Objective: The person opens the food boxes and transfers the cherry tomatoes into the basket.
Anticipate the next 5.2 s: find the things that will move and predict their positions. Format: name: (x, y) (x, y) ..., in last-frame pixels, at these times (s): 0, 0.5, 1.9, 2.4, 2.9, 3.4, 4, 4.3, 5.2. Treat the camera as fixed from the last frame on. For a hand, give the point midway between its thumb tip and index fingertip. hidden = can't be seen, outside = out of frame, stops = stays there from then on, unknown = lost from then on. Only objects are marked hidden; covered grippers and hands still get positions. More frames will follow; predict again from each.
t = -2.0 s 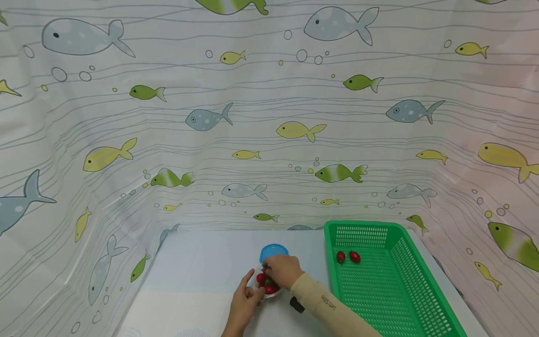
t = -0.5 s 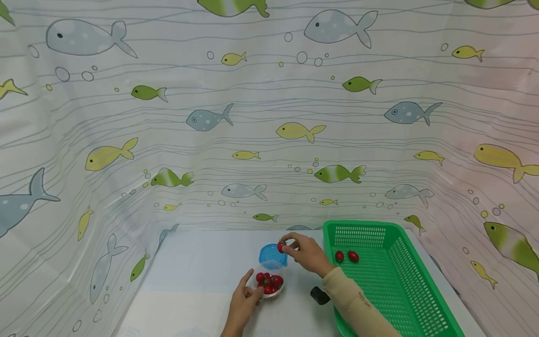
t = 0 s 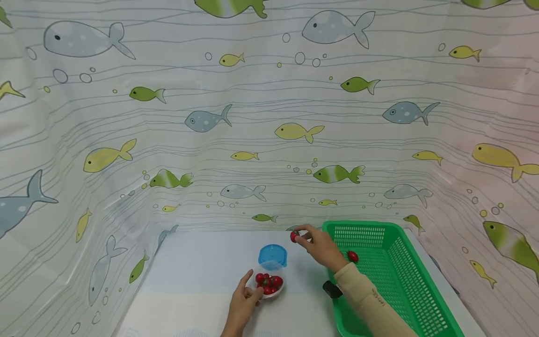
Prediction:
red cherry tomato: (295, 237) (312, 224) (352, 236) (360, 246) (360, 258) (360, 258) (356, 257) stops
right hand: (290, 237) (307, 224) (348, 236) (357, 246) (357, 258) (358, 258) (353, 250) (345, 245) (317, 239)

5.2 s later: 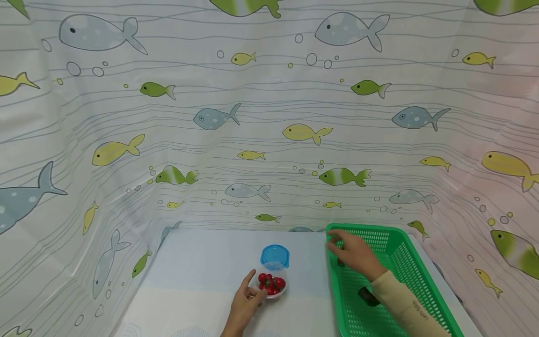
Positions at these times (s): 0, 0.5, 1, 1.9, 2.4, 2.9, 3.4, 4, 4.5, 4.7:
right hand: (322, 241) (305, 249) (293, 259) (275, 271) (272, 277) (271, 285) (270, 286) (270, 284) (271, 279) (272, 277)

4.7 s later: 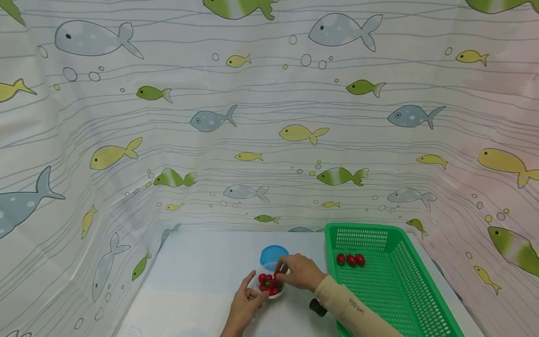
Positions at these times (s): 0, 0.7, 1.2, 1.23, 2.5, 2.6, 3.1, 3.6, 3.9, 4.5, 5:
red cherry tomato: (279, 276) (282, 265) (291, 256) (290, 256) (340, 234) (342, 234) (358, 241) (366, 249) (368, 255) (368, 263) (368, 263)
right hand: (271, 277) (276, 265) (284, 255) (284, 254) (335, 233) (339, 233) (355, 240) (362, 248) (364, 255) stops

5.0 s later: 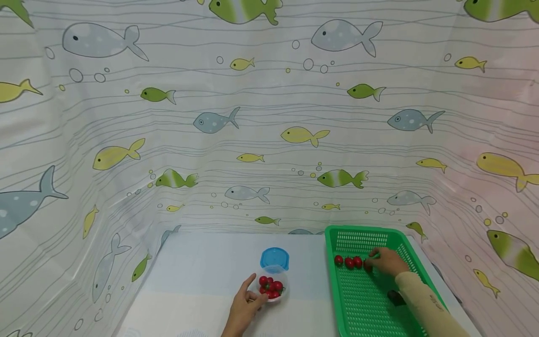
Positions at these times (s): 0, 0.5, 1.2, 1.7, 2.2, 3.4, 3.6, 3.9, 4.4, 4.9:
right hand: (364, 261) (341, 249) (306, 249) (288, 251) (273, 268) (259, 279) (258, 282) stops

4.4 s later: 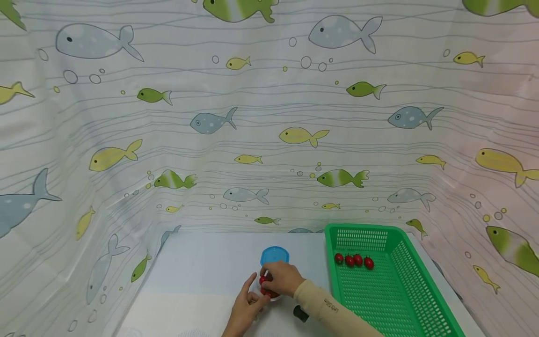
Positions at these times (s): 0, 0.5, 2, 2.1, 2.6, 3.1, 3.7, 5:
red cherry tomato: (264, 280) (264, 280) (279, 268) (280, 267) (293, 254) (312, 238) (335, 234) (376, 244)
right hand: (256, 283) (257, 283) (272, 271) (274, 269) (287, 257) (307, 241) (331, 236) (372, 246)

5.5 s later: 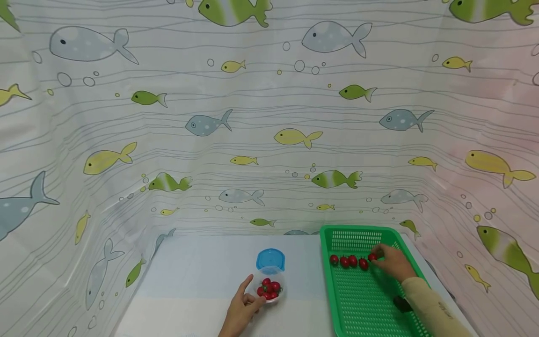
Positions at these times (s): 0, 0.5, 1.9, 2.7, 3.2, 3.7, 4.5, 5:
red cherry tomato: (372, 257) (372, 267) hidden (372, 272) stops
right hand: (369, 261) (370, 270) (328, 248) (275, 274) (266, 277) (261, 283) (261, 295) (261, 287)

